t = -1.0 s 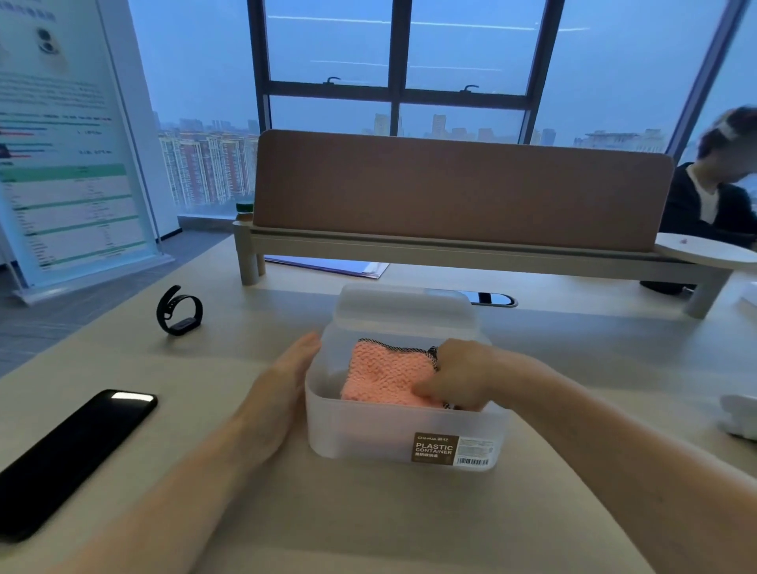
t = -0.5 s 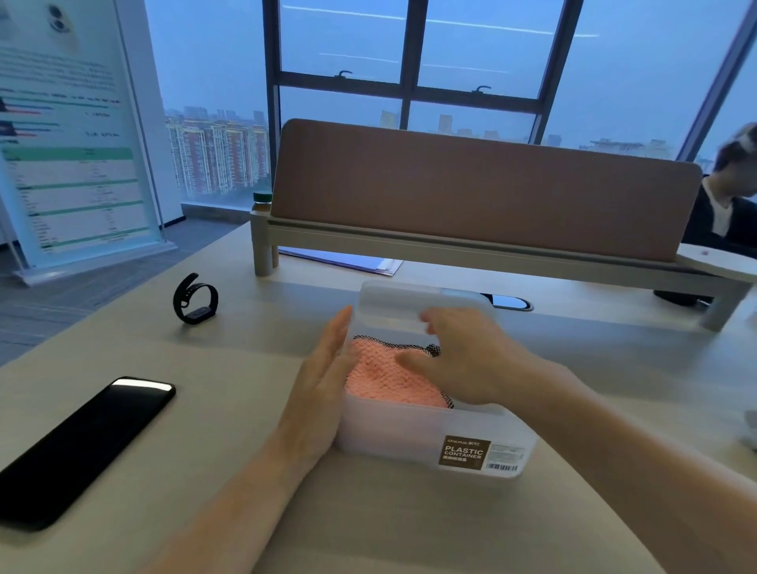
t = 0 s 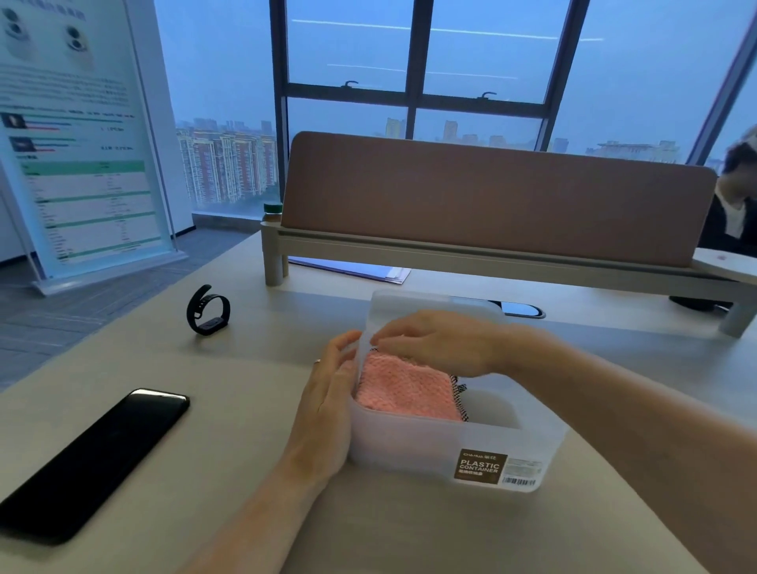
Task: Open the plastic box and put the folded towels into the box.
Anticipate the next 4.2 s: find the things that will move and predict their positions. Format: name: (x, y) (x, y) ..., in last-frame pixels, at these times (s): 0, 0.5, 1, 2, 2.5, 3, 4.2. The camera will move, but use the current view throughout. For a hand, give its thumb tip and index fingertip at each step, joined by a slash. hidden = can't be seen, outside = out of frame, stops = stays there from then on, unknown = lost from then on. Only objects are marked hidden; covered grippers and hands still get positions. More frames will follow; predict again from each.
translucent plastic box with hinged lid: (450, 413) (450, 413) (450, 413) (450, 413) (450, 413) (462, 401) (463, 405)
left hand: (352, 354)/(369, 331) (358, 355)/(372, 333) (399, 392)/(382, 414) (395, 400)/(402, 369) (348, 309)/(381, 333) (335, 270)/(368, 282) (360, 369)/(391, 356)
right hand: (373, 342)/(365, 339) (371, 415)/(361, 362) (425, 396)/(410, 363) (440, 416)/(418, 358) (530, 310)/(507, 342) (593, 285)/(522, 308) (542, 393)/(535, 348)

